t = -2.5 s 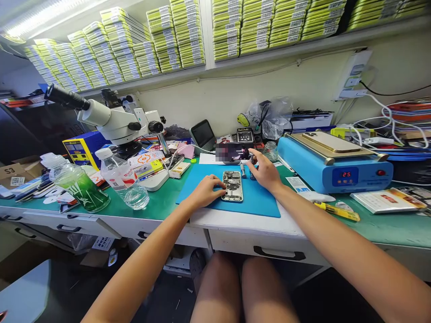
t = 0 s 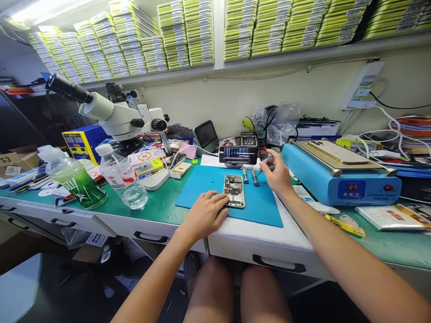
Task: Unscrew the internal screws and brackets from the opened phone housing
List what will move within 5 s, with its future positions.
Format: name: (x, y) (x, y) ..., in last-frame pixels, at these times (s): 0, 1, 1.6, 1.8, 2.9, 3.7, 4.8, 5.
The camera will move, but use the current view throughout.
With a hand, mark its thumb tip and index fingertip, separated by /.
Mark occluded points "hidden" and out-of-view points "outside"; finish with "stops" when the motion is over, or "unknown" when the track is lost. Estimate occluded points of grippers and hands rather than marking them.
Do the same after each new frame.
gray precision screwdriver: (267, 161) (265, 162) (257, 169) (258, 169) (255, 193) hidden (242, 193) (242, 193)
small metal bracket: (211, 181) (211, 181) hidden hidden (224, 190) (230, 186) (226, 194) (226, 194)
left hand: (230, 213)/(230, 201) (228, 216)/(228, 204) (215, 182)/(211, 176) (215, 182)/(211, 176) (227, 191)/(224, 188) (234, 190)/(230, 187) (219, 201)/(226, 202) (218, 201)/(225, 200)
right hand: (259, 161)/(262, 153) (254, 162)/(255, 156) (246, 168)/(244, 162) (247, 167)/(246, 161) (242, 181)/(242, 175) (229, 192)/(230, 189) (229, 192)/(229, 196) (228, 192)/(229, 196)

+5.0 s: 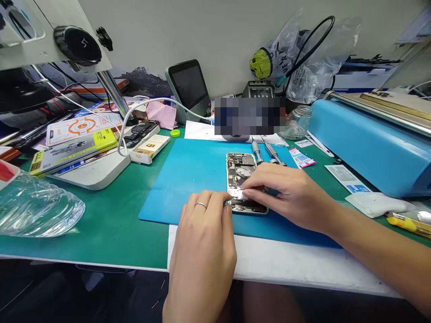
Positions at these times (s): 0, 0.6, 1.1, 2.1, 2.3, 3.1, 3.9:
left hand: (221, 206)/(234, 203) (215, 205)/(232, 200) (217, 220)/(232, 190) (219, 220)/(238, 202) (219, 221)/(237, 195) (225, 221)/(239, 197) (225, 214)/(238, 200)
right hand: (242, 189)/(241, 196) (240, 190)/(253, 208) (234, 189)/(252, 203) (238, 185)/(255, 201) (237, 186)/(255, 202) (233, 193)/(248, 206) (239, 192)/(239, 201)

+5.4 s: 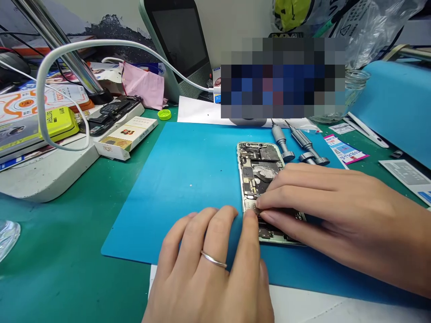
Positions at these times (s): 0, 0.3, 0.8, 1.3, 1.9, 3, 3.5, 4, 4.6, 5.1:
gray precision screwdriver: hidden hidden hidden hidden hidden (327, 184) (330, 146) (345, 120) (320, 161) (301, 155)
left hand: (241, 238)/(252, 210) (252, 244)/(253, 211) (257, 248)/(252, 210) (261, 249)/(253, 210) (253, 247)/(251, 204) (239, 246)/(248, 234) (239, 245)/(249, 233) (240, 243)/(245, 229) (241, 243)/(248, 233) (241, 240)/(249, 232)
right hand: (266, 205)/(259, 214) (266, 203)/(259, 216) (274, 199)/(263, 210) (265, 201)/(255, 211) (291, 172)/(274, 180) (309, 152)/(314, 159) (353, 106)/(341, 108) (368, 105)/(342, 95) (320, 165)/(313, 164) (298, 157)/(291, 162)

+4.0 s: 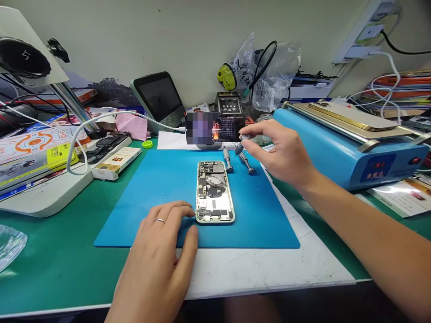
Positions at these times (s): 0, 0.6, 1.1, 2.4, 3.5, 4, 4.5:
gray precision screwdriver: (240, 146) (237, 168) (232, 166) (197, 158) (218, 174) (208, 165) (240, 151)
small metal bracket: (202, 203) (202, 203) (202, 203) (202, 203) hidden hidden (215, 187)
left hand: (191, 225)/(196, 216) (191, 224)/(199, 219) (189, 220)/(198, 218) (186, 221)/(197, 231) (200, 186)/(215, 183) (195, 181)/(206, 174) (195, 188)/(207, 173)
right hand: (244, 139)/(237, 134) (237, 171)/(235, 170) (229, 167)/(229, 171) (209, 138)/(209, 145) (244, 155)/(227, 164) (210, 183)/(203, 130) (242, 155)/(261, 113)

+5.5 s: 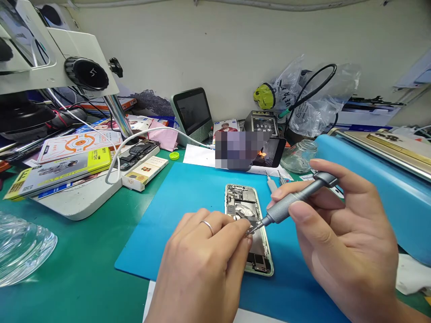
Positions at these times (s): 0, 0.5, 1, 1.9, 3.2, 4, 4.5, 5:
gray precision screwdriver: (294, 201) (294, 200) (294, 200) (293, 200) (299, 203) (301, 204) stops
left hand: (235, 229)/(250, 232) (236, 230)/(253, 235) (238, 229)/(253, 232) (236, 230)/(250, 240) (235, 231)/(249, 244) (235, 230)/(250, 239) (235, 231)/(250, 240) (235, 231)/(248, 244)
right hand: (291, 196)/(317, 164) (294, 195)/(316, 161) (290, 197)/(315, 162) (288, 198)/(314, 163) (290, 203)/(323, 166) (288, 204)/(329, 166) (289, 207)/(332, 167) (282, 206)/(331, 164)

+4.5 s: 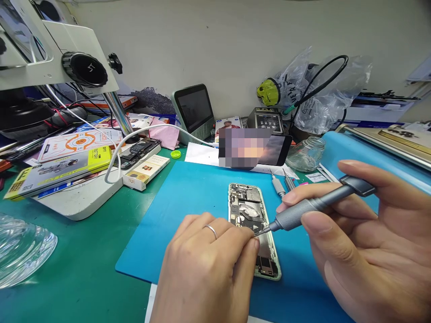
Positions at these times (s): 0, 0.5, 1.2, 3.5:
gray precision screwdriver: (315, 205) (317, 208) (315, 208) (265, 214)
small metal bracket: (257, 234) (257, 233) (257, 233) (235, 241)
left hand: (240, 233)/(256, 243) (240, 233)/(254, 247) (240, 231)/(254, 243) (228, 267)/(241, 256)
right hand: (301, 209)/(352, 165) (292, 208)/(352, 162) (300, 235)/(359, 185) (263, 217)/(284, 177)

